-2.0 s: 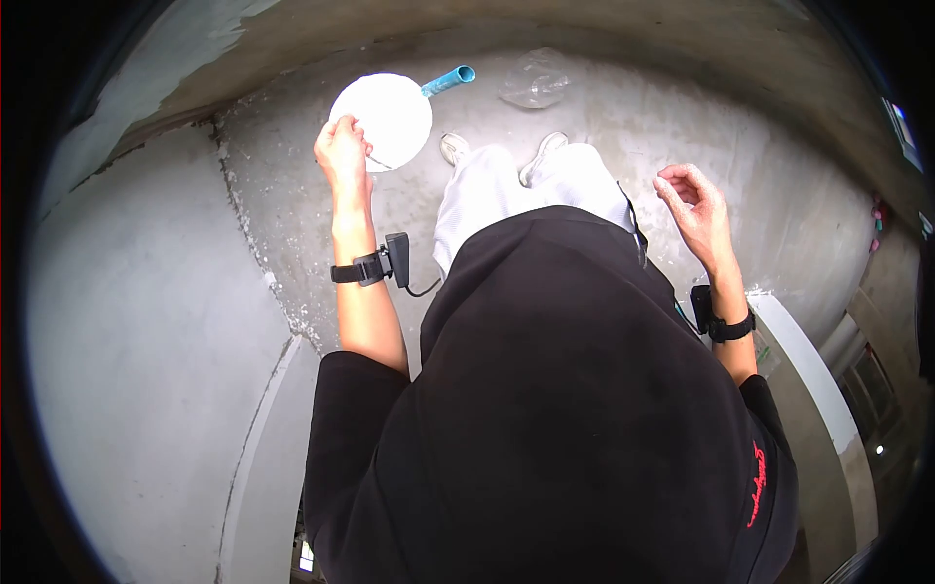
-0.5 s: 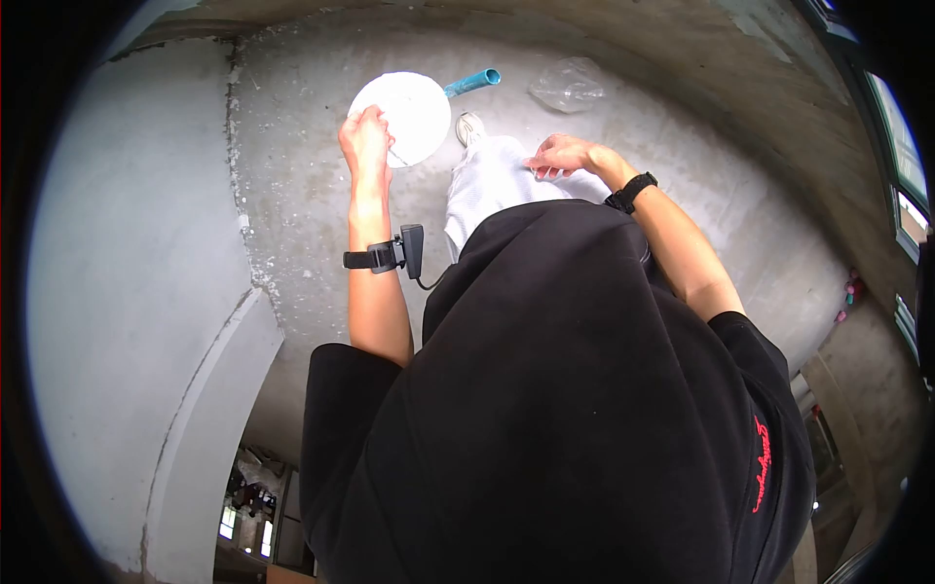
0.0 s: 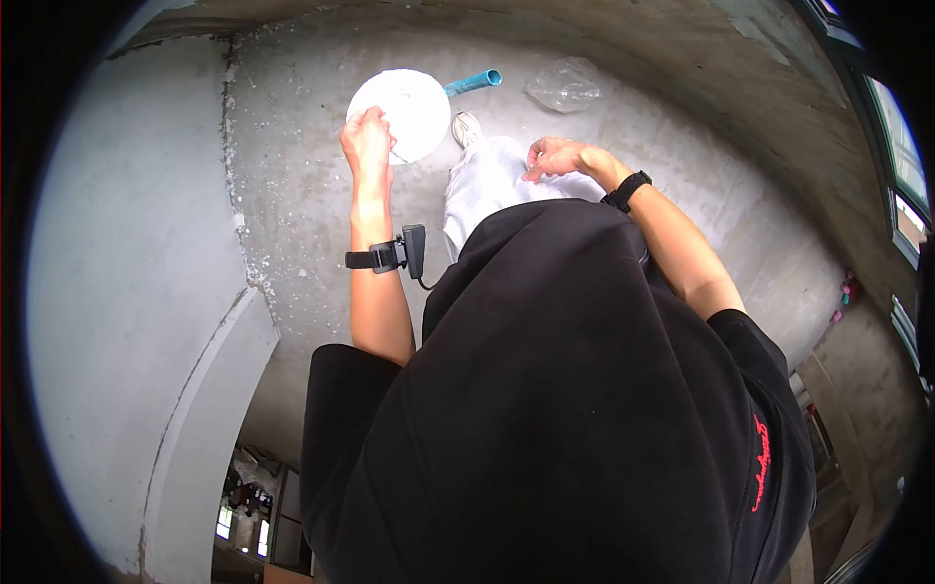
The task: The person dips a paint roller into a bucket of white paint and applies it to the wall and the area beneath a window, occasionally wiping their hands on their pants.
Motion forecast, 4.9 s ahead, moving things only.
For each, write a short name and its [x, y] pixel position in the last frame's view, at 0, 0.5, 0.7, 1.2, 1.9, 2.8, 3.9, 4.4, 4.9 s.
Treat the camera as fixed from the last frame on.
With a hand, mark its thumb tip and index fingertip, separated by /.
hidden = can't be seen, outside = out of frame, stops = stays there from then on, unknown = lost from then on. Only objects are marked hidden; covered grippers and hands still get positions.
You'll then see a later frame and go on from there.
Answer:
right hand: [525, 180]/[533, 173] [526, 169]/[535, 164] [526, 169]/[535, 163] [523, 161]/[541, 168] [516, 170]/[544, 179] [520, 177]/[542, 184] [542, 132]/[557, 141] [605, 87]/[620, 111] [623, 154]/[623, 168]

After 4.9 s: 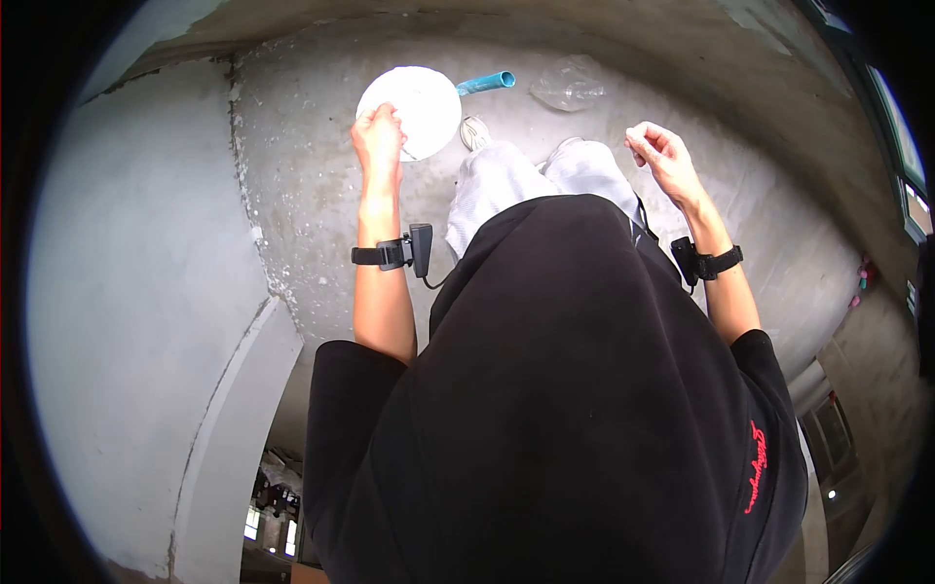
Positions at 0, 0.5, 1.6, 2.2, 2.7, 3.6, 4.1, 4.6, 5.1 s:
paint roller with teal handle: [482, 83] [492, 84] [495, 88] [494, 86] [497, 88] stops
right hand: [628, 135]/[630, 149] [628, 151]/[625, 154] [504, 169]/[531, 186] [509, 182]/[523, 186] [521, 151]/[531, 164] [527, 161]/[533, 168] [509, 160]/[526, 177] [504, 161]/[524, 170] [561, 109]/[568, 119]

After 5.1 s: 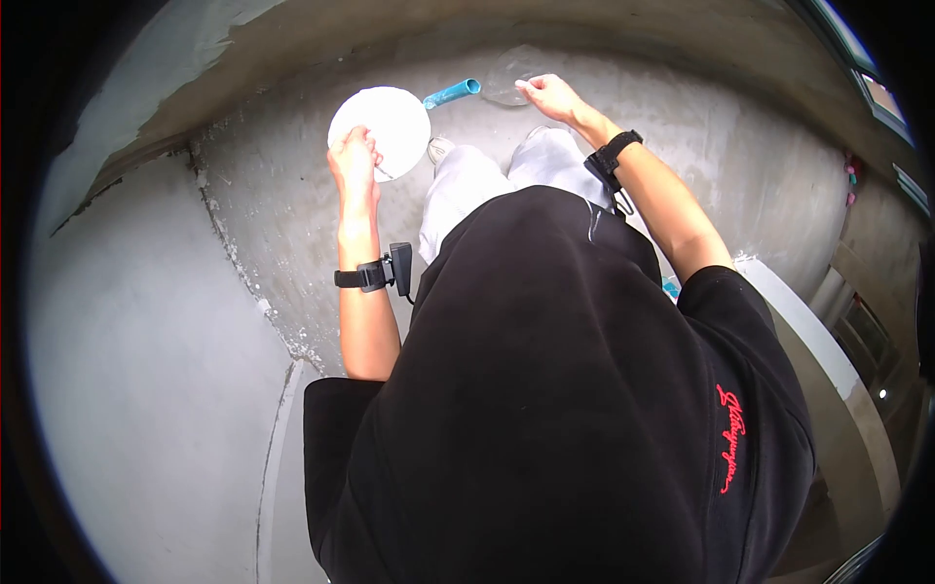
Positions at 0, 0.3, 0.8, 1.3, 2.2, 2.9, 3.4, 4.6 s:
white paint bucket: [380, 133] [387, 131] [392, 141] [463, 133] [566, 197] [506, 112] [528, 85] [646, 133]
paint roller with teal handle: [449, 93] [456, 99] [466, 125] [539, 125] [681, 257] [714, 176] [748, 123] [767, 164]
left hand: [362, 129]/[369, 133] [364, 126]/[370, 132] [367, 124]/[372, 132] [421, 107]/[422, 118] [587, 171]/[575, 176] [555, 83]/[544, 92] [550, 30]/[519, 27] outside/[625, 21]
right hand: [513, 96]/[523, 105] [572, 125]/[575, 133] [602, 241]/[606, 228] [634, 319]/[628, 313] [621, 335]/[625, 331] [762, 210]/[804, 178] [768, 182]/[799, 148] unknown

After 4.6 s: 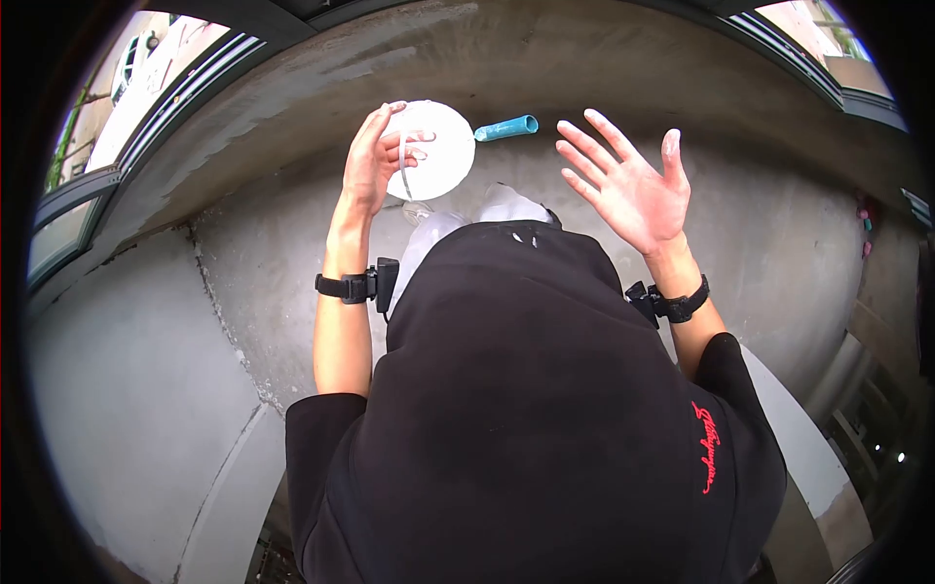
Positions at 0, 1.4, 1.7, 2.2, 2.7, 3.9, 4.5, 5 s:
left hand: [383, 109]/[409, 107] [417, 123]/[429, 123] [420, 122]/[431, 127] [433, 127]/[439, 128] [435, 125]/[443, 127] [438, 124]/[444, 130] [430, 125]/[439, 125] [427, 123]/[437, 127]

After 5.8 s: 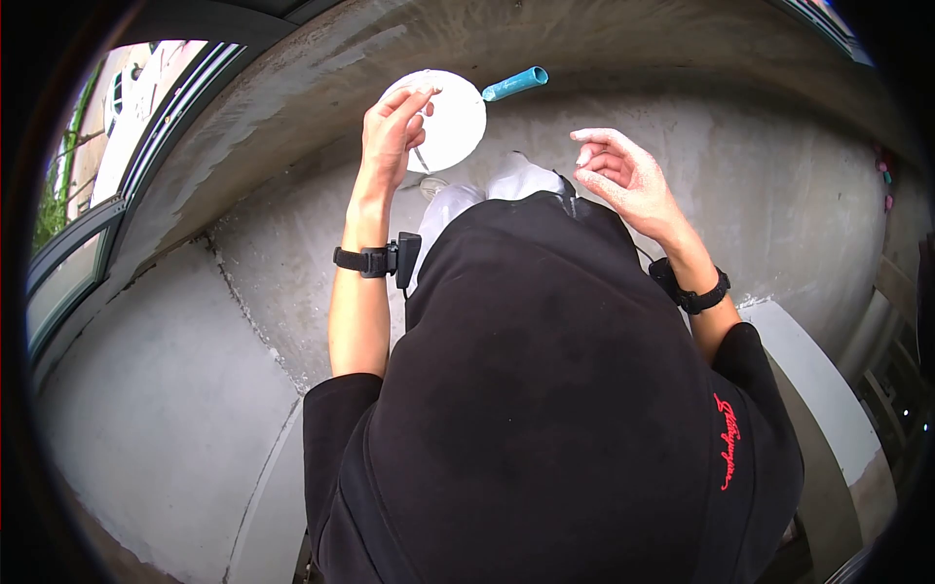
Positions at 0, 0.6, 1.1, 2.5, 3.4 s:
right hand: [583, 178]/[576, 140] [559, 211]/[540, 170] [554, 204]/[539, 166] [572, 209]/[565, 182] [577, 196]/[570, 175]

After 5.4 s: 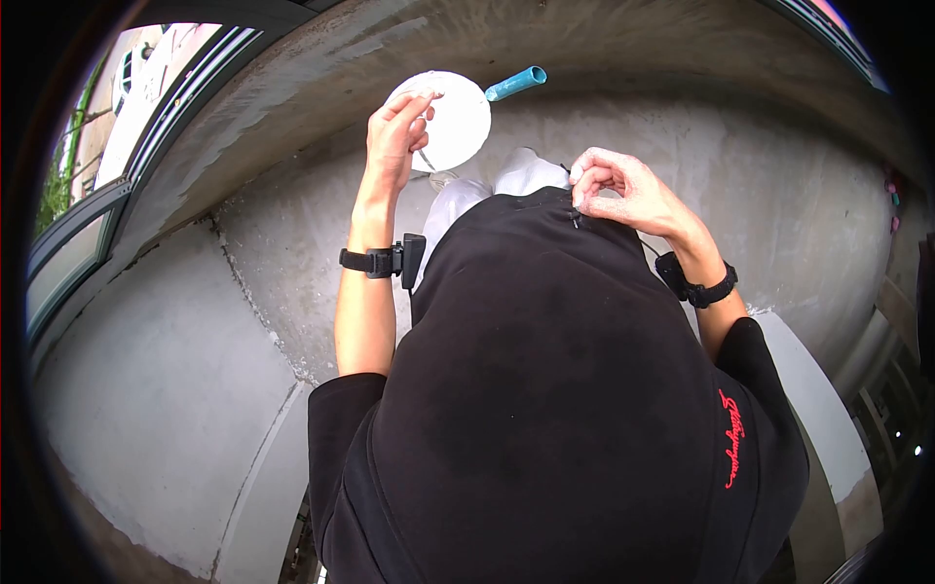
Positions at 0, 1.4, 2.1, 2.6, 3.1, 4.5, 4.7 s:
right hand: [586, 208]/[580, 188] [584, 216]/[577, 192] [590, 182]/[590, 183] [605, 243]/[604, 216] [603, 250]/[598, 218] [590, 229]/[602, 219] [611, 206]/[643, 197]

